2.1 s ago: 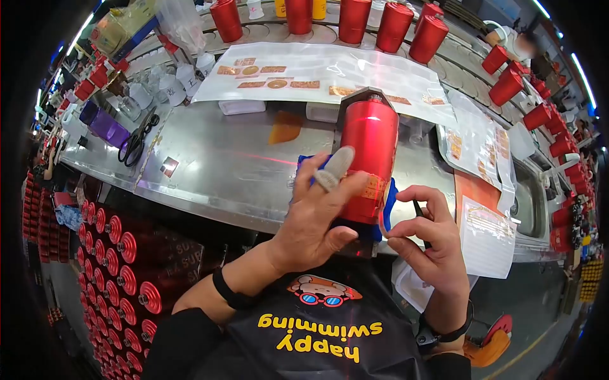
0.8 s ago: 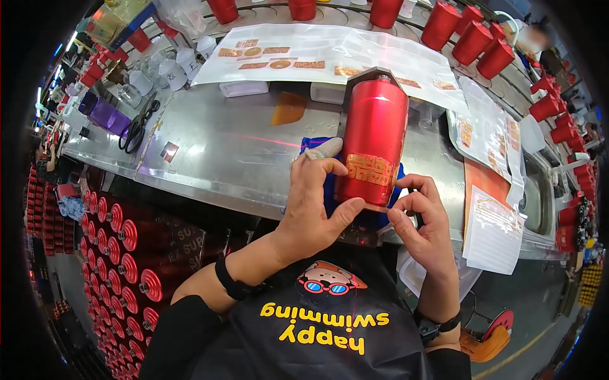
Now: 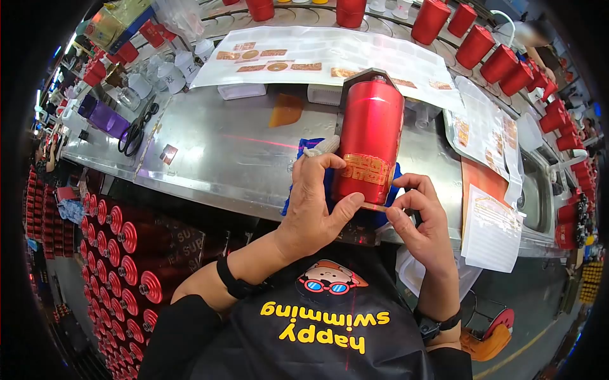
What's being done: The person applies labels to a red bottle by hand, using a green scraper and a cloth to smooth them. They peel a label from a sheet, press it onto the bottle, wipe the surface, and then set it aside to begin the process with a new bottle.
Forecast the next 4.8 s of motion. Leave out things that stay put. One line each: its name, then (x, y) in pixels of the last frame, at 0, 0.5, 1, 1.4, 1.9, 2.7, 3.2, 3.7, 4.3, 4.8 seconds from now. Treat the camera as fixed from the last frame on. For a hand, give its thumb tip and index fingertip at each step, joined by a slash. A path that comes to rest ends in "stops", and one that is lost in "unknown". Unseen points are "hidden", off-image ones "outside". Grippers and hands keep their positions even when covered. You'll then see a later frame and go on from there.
thin gold label strip: (372, 206) (378, 208) (380, 208) (382, 208) (369, 207) (381, 209) (385, 209) (377, 208) (383, 207) (383, 208)
left hand: (358, 197)/(337, 163) (348, 220)/(354, 218) (366, 229)/(377, 229) (359, 218)/(370, 207) (359, 192)/(369, 185) (349, 223)/(361, 224) (361, 228)/(370, 227) (355, 225)/(362, 219) (358, 227)/(368, 227) (359, 226)/(368, 223)

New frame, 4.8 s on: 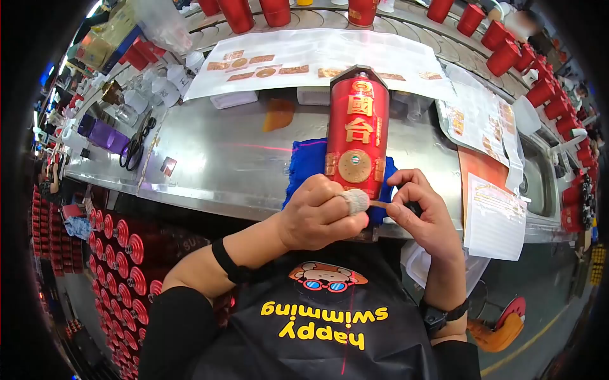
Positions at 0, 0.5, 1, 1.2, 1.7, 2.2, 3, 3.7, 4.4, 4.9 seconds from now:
thin gold label strip: (376, 203) (370, 203) (370, 203) (377, 203) (371, 203) (370, 203) (375, 203) (362, 202) (352, 201) (353, 201)
left hand: (353, 223)/(361, 219) (347, 221)/(354, 217) (348, 220)/(355, 216) (354, 221)/(363, 219) (351, 218)/(357, 217) (351, 220)/(357, 216) (355, 222)/(364, 219) (362, 201)/(361, 171) (351, 202)/(338, 156) (348, 206)/(335, 157)

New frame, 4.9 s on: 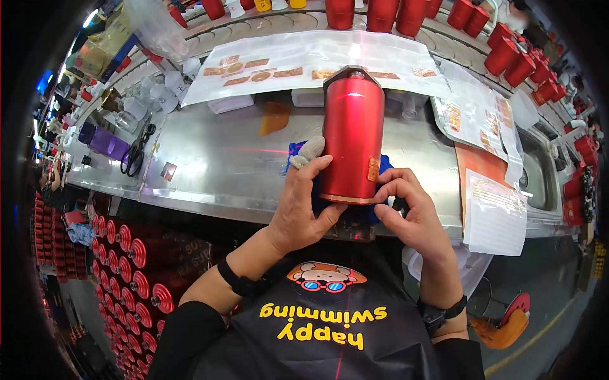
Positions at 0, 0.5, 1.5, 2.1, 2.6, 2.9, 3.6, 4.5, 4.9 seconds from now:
green scraper: (400, 206) (402, 208) (401, 211) (403, 210) (402, 208) (401, 208) (401, 208) (383, 224) (383, 225)
left hand: (343, 205)/(328, 157) (344, 207)/(331, 159) (327, 186)/(319, 157) (334, 187)/(321, 154) (333, 189)/(322, 154) (333, 189)/(322, 155) (347, 205)/(323, 150) (353, 197)/(324, 139) (353, 195)/(322, 139)

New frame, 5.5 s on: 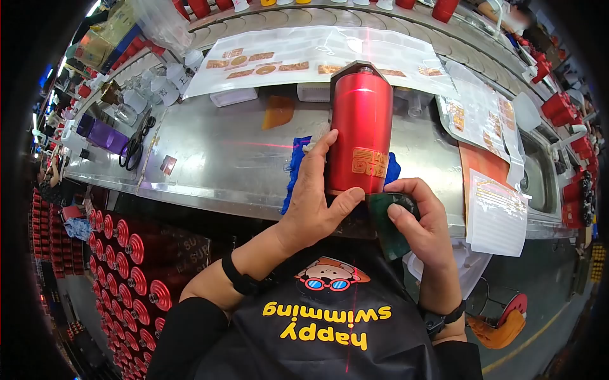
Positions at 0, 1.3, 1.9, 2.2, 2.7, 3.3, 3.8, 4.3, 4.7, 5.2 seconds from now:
green scraper: hidden (392, 223) (394, 224) (390, 224) (396, 224) (402, 220) (404, 199) (364, 216) (373, 214) (374, 213)
left hand: (360, 192)/(331, 134) (358, 191)/(331, 134) (359, 190)/(330, 134) (358, 190)/(330, 134) (356, 192)/(327, 139) (340, 210)/(345, 201) (347, 215)/(356, 209) (345, 191)/(361, 148) (353, 196)/(349, 145) (352, 201)/(336, 142)

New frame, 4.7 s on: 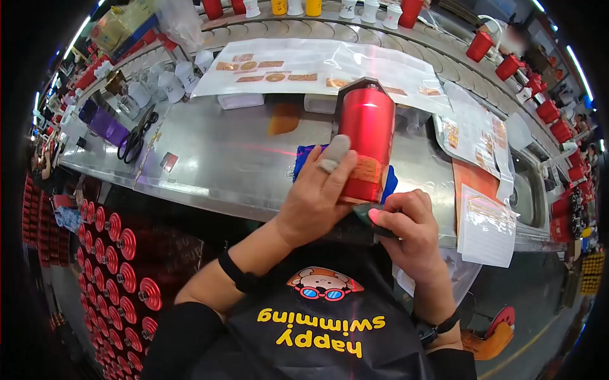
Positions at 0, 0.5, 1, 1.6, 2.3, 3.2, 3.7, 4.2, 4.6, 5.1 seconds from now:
green scraper: (375, 218) (376, 218) (379, 219) (379, 218) (381, 222) (414, 144) (395, 174) (393, 176) (401, 180) (403, 183)
left hand: (355, 203)/(357, 153) (354, 207)/(344, 150) (364, 202)/(361, 145) (360, 204)/(352, 148) (359, 204)/(347, 145) (363, 212)/(347, 143) (361, 211)/(335, 143) (364, 222)/(350, 153) (359, 200)/(374, 162) (369, 191)/(385, 163)
right hand: (379, 234)/(375, 217) (383, 237)/(377, 217) (384, 236)/(379, 215) (385, 235)/(382, 215) (387, 232)/(380, 217) (404, 148)/(409, 135) (388, 180)/(394, 164) (388, 163)/(393, 163) (402, 162)/(400, 164) (403, 165)/(401, 167)

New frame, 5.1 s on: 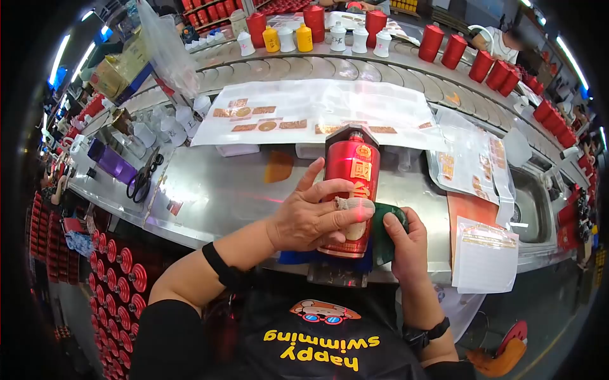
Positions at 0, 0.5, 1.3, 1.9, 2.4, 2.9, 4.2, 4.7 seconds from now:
green scraper: (387, 231) (387, 233) (353, 258) (377, 258) (382, 254) (379, 254) (377, 255) (392, 246)
left hand: (349, 245)/(366, 216) (357, 232)/(373, 202) (338, 254)/(318, 200) (340, 256)/(318, 201) (334, 238)/(319, 194) (330, 235)/(322, 194) (335, 238)/(321, 189) (340, 261)/(319, 198)
right hand: (387, 214)/(386, 215) (387, 217)/(387, 219) (360, 254)/(353, 243) (367, 268)/(370, 251) (376, 248)/(382, 242) (373, 248)/(379, 243) (371, 248)/(377, 243) (391, 233)/(392, 234)

